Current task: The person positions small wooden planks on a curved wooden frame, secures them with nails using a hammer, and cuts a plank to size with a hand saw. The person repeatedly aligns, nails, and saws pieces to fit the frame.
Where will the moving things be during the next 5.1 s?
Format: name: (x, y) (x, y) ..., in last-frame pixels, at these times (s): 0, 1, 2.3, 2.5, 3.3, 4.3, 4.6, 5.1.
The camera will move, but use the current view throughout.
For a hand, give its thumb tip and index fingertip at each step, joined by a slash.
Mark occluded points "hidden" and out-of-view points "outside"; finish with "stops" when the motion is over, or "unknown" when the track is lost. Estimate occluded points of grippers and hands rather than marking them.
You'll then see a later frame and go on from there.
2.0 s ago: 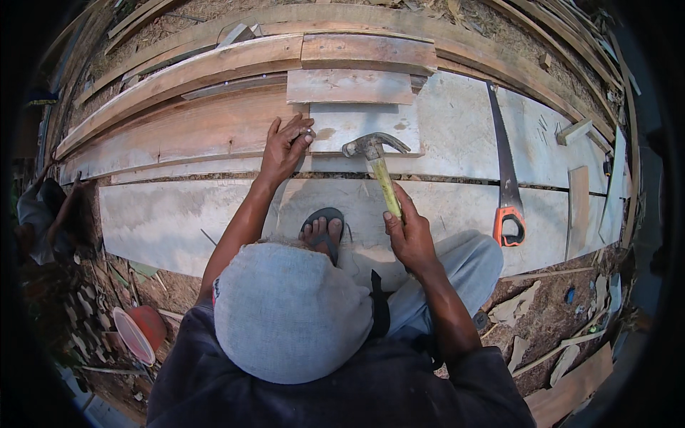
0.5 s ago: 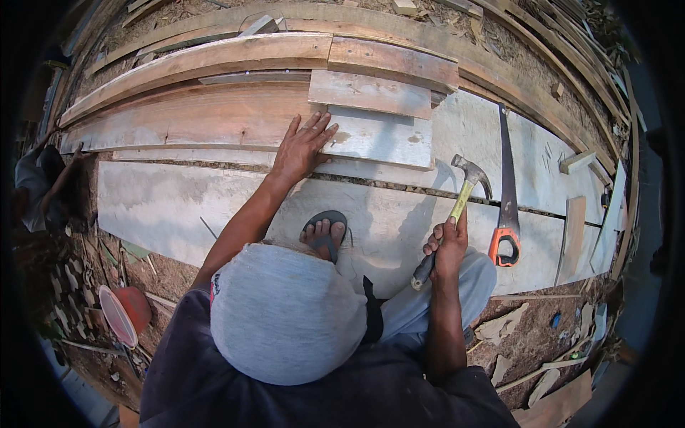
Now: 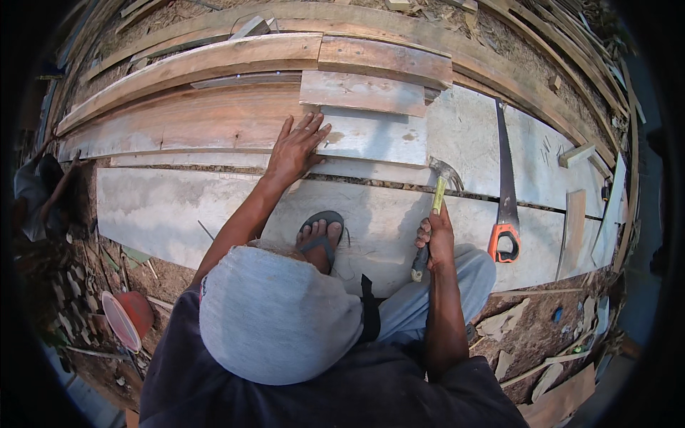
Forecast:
claw hammer with yellow-green handle: (439, 199) (448, 196) (470, 117) (470, 117) (470, 117) (470, 117) (470, 117) (456, 167)
left hand: (319, 161)/(329, 125) (319, 159)/(317, 116) (318, 175)/(308, 131) (316, 186)/(309, 149) (304, 199)/(302, 181) (302, 201)/(304, 182) (304, 186)/(298, 148) (323, 162)/(313, 117)
right hand: (436, 212)/(440, 198) (441, 209)/(446, 194) (464, 80)/(445, 72) (467, 87)/(443, 76) (478, 98)/(439, 83) (469, 95)/(437, 81) (458, 75)/(433, 67) (442, 187)/(457, 183)

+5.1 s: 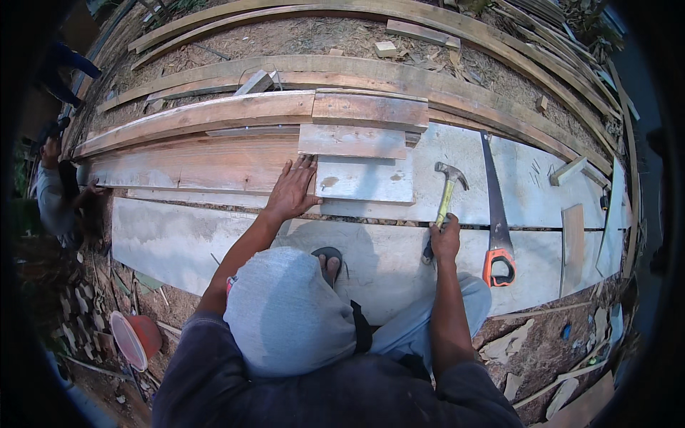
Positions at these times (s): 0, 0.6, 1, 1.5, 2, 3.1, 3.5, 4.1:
claw hammer with yellow-green handle: (445, 201) (383, 227) (369, 213) (368, 219) (361, 213) (408, 264) (363, 221) (355, 212)
small metal nail: hidden hidden hidden (325, 189) (323, 168) (328, 183) (330, 188) (324, 184)
left hand: (323, 203)/(313, 163) (322, 202)/(317, 163) (322, 197)/(324, 176) (321, 195)/(323, 186) (319, 200)/(321, 157) (321, 201)/(325, 167) (326, 195)/(326, 188) (324, 196)/(324, 184)
right hand: (434, 221)/(450, 215) (388, 265)/(398, 241) (374, 250)/(382, 224) (369, 254)/(380, 225) (367, 252)/(378, 223) (381, 263)/(389, 240) (370, 252)/(375, 229) (367, 247)/(374, 219)

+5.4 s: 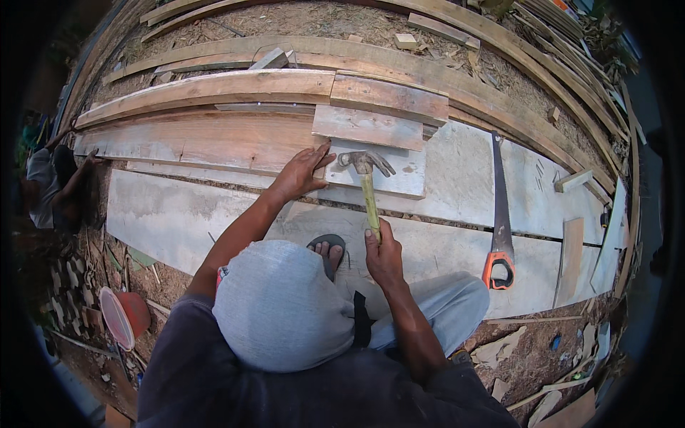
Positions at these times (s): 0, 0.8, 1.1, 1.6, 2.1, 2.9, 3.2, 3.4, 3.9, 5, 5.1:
claw hammer with yellow-green handle: (369, 196) (365, 194) (354, 204) (351, 200) (367, 196) (375, 186) (359, 191) (349, 207) (417, 240) (417, 240) (409, 237)
left hand: (324, 182)/(329, 140) (321, 186)/(328, 147) (325, 185)/(324, 139) (322, 184)/(320, 140) (322, 185)/(312, 140) (323, 186)/(312, 137) (323, 179)/(302, 130) (321, 185)/(301, 135) (307, 187)/(295, 139) (381, 252)/(378, 246) (374, 230)/(374, 224)
right hand: (365, 232)/(372, 222) (364, 231)/(371, 229) (358, 234)/(365, 234) (355, 236)/(362, 236) (361, 230)/(368, 230) (368, 226)/(374, 228) (359, 226)/(368, 229) (355, 235)/(364, 235) (441, 230)/(444, 236) (401, 258)/(407, 248) (417, 253)/(423, 243)

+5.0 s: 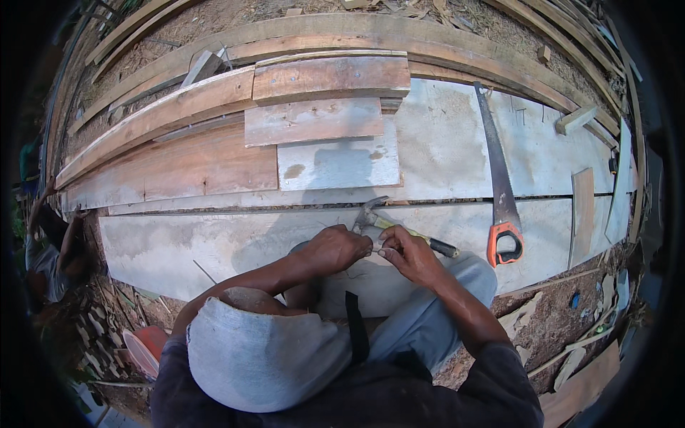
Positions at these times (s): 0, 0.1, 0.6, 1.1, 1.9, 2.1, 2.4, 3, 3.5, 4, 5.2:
claw hammer with yellow-green handle: (405, 232) (396, 227) (403, 242) (404, 214) (402, 208) (397, 215) (405, 221) (446, 210) (469, 208) (454, 219) (423, 240)
small metal nail: (376, 249) hidden hidden hidden hidden hidden hidden hidden hidden (351, 153) (377, 159)
left hand: (364, 253)/(360, 246) (351, 232)/(350, 224) (315, 163)/(314, 155) (315, 165)/(313, 158) (313, 160)/(310, 154) (305, 150)/(303, 152) (297, 142)/(301, 142) (342, 159)/(342, 151) (343, 160)/(344, 154) (349, 153)/(348, 148) (372, 164)/(372, 162)
right hand: (389, 254)/(394, 241) (408, 242)/(413, 231) (413, 247)/(418, 233) (414, 222)/(425, 211) (415, 217)/(423, 204) (410, 220)/(417, 205) (413, 231)/(420, 221) (449, 215)/(431, 221) (465, 210)/(450, 216) (443, 225)/(434, 230) (412, 261)/(410, 248)

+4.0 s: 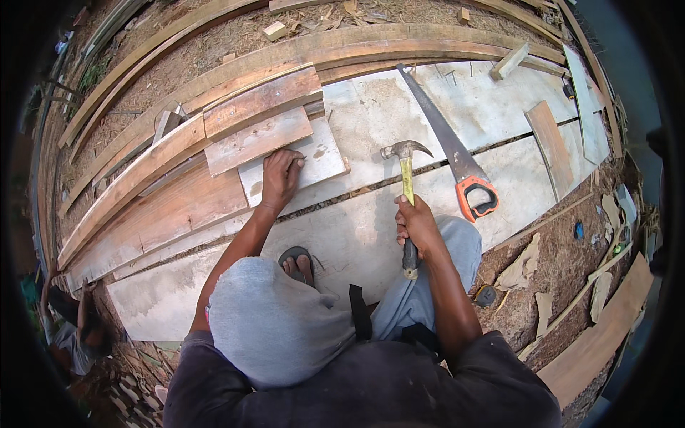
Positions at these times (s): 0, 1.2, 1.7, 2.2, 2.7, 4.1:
claw hammer with yellow-green handle: (408, 186) (385, 212) (372, 175) (357, 191) (355, 188) (366, 186)
small metal nail: (302, 160) (324, 159) (328, 165) (328, 166) hidden hidden
left hand: (300, 161)/(298, 157) (320, 164)/(321, 162) (326, 168)/(325, 165) (326, 169)/(326, 165) (308, 160)/(306, 139) (308, 161)/(309, 142)
right hand: (401, 195)/(396, 204) (381, 235)/(379, 226) (366, 215)/(372, 191) (363, 212)/(370, 198) (357, 213)/(368, 203) (367, 205)/(379, 209)

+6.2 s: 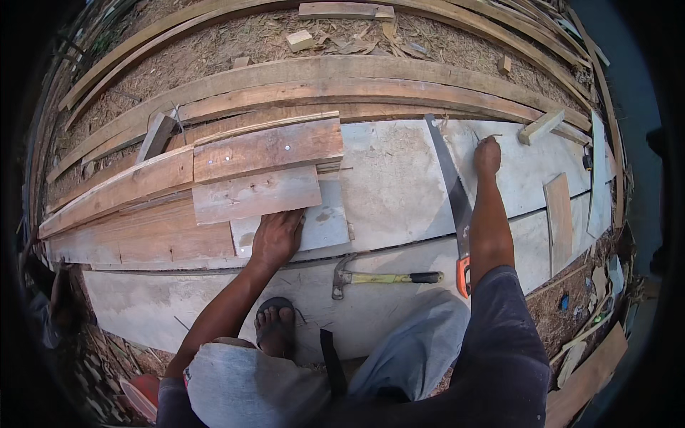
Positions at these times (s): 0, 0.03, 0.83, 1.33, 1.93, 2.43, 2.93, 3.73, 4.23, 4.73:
claw hammer with yellow-green handle: (380, 278) (380, 278) (377, 263) (351, 266) (339, 257) (459, 341) (418, 347) (561, 336) (554, 367) (527, 373)
small metal nail: (496, 136) (496, 135) (287, 242) (291, 228) (292, 227) (291, 234) (291, 234) (291, 234) (291, 234) hidden
left hand: (300, 220)/(302, 204) (301, 222)/(303, 205) (290, 241)/(290, 235) (288, 228)/(290, 223) (291, 230)/(291, 225) (248, 218)/(241, 199) stops
right hand: (480, 141)/(483, 142) (481, 141)/(482, 142) (383, 274)/(389, 260) (353, 303)/(362, 283) (337, 293)/(346, 264) (392, 348)/(404, 318) (347, 344)/(365, 315) (445, 356)/(453, 317) (452, 376)/(450, 339) (431, 374)/(426, 340)

